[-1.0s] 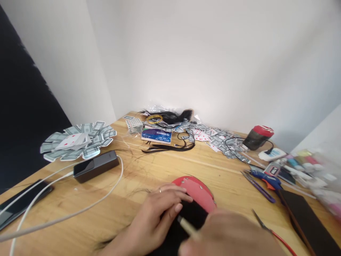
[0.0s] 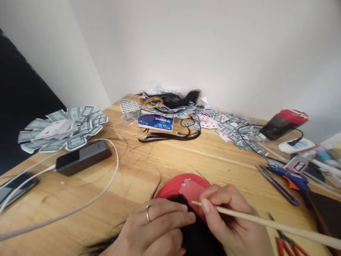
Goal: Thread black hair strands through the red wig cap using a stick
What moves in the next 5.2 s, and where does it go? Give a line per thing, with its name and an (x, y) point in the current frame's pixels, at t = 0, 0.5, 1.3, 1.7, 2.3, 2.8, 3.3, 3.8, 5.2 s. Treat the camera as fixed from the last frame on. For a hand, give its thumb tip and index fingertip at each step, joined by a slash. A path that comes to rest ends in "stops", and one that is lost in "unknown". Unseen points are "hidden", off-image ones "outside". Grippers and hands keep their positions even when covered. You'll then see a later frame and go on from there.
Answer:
long wooden hook stick: (266, 223) (269, 225) (274, 210) (292, 196) (264, 186) (260, 183) (259, 181) (260, 184) (275, 191)
small bundle of black hair strands: hidden hidden hidden (167, 195) (186, 197) hidden hidden hidden (167, 191)
left hand: (183, 234)/(198, 222) (187, 237)/(187, 246) (182, 237)/(191, 239) (166, 196)/(174, 205) (190, 200)/(177, 215) (182, 198)/(176, 209) (176, 205)/(173, 212) (170, 223)/(171, 238) (168, 189)/(162, 204)
right hand: (204, 197)/(206, 213) (204, 196)/(206, 213) (203, 191)/(206, 208) (202, 189)/(205, 207) (204, 187)/(209, 205) (205, 188)/(208, 201) (207, 187)/(207, 200) (210, 186)/(209, 197) (206, 187)/(205, 204)

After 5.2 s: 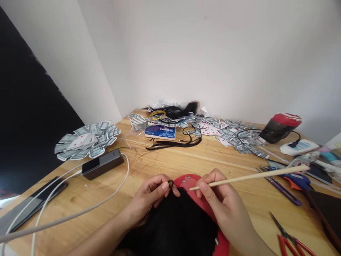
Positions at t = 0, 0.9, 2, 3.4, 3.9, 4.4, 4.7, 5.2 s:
long wooden hook stick: (249, 177) (243, 177) (233, 167) (278, 178) (241, 233) (155, 255) (292, 229) (265, 205)
small bundle of black hair strands: (170, 184) (167, 185) (170, 187) (149, 162) (157, 169) (150, 164) (155, 175) hidden
left hand: (171, 181)/(167, 196) (166, 183)/(166, 198) (170, 185)/(168, 198) (150, 160)/(150, 169) (159, 169)/(157, 179) (152, 163)/(151, 177) (154, 176)/(161, 182) (167, 218)/(174, 223)
right hand: (199, 178)/(201, 193) (196, 179)/(198, 192) (197, 175)/(204, 192) (215, 172)/(217, 184) (208, 193)/(200, 195) (156, 255)/outside (217, 187)/(201, 175) (200, 188)/(203, 201)

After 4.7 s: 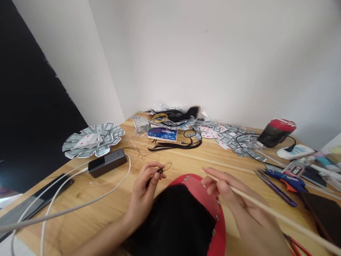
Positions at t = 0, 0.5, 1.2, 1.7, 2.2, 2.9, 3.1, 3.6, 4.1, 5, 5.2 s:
long wooden hook stick: (277, 214) (258, 198) (256, 201) (255, 198) (254, 186) (244, 182) (251, 177) (248, 178) (246, 175) (242, 175) (241, 175)
small bundle of black hair strands: (159, 172) hidden hidden hidden hidden (173, 179) (181, 184) (184, 184) (190, 189) hidden hidden
left hand: (158, 172)/(164, 178) (171, 210)/(177, 214) (173, 211)/(180, 212) (173, 211)/(180, 212) (173, 211)/(179, 212) (169, 176)/(170, 189) (181, 182)/(174, 198) (185, 186)/(174, 197) (185, 188)/(180, 193) (168, 192)/(163, 202) (167, 189)/(157, 202)
right hand: (215, 181)/(202, 172) (200, 184)/(203, 196) (199, 184)/(204, 200) (199, 183)/(204, 199) (198, 179)/(203, 193) (198, 176)/(203, 194) (197, 176)/(202, 192) (198, 177)/(202, 191) (198, 176)/(201, 189) (201, 173)/(204, 189) (201, 174)/(203, 189)

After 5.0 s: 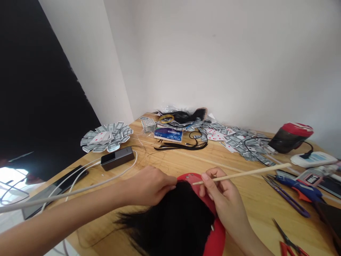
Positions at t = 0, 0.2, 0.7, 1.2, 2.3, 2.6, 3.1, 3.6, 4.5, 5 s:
long wooden hook stick: (242, 174) (242, 174) (241, 174) (244, 176) (251, 184) (246, 182) (232, 173) (236, 170) (283, 187) (193, 208)
small bundle of black hair strands: hidden hidden (176, 175) (175, 176) (170, 170) (170, 171) (173, 173) (174, 175) (151, 155) (174, 172)
left hand: (170, 187)/(166, 195) (170, 184)/(160, 195) (179, 174)/(173, 186) (176, 172)/(169, 184) (170, 167)/(169, 181) (170, 167)/(169, 180) (173, 170)/(172, 182) (174, 173)/(172, 185) (157, 150)/(155, 158) (175, 173)/(176, 182)
right hand: (202, 170)/(205, 186) (202, 172)/(204, 186) (202, 171)/(204, 184) (202, 173)/(205, 189) (196, 175)/(199, 191) (197, 175)/(198, 191) (198, 172)/(204, 189) (199, 171)/(208, 192) (250, 163)/(239, 162) (176, 211)/(177, 196)

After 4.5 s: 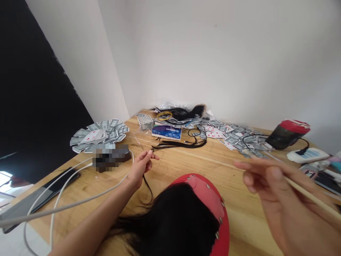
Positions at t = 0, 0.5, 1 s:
long wooden hook stick: (306, 193) (198, 213) (232, 196)
small bundle of black hair strands: (150, 154) (175, 173) (163, 159)
left hand: (156, 149)/(154, 158) (176, 174)/(177, 183) (162, 160)/(165, 165)
right hand: (264, 166)/(251, 164) (179, 217)/(180, 201) (224, 184)/(212, 172)

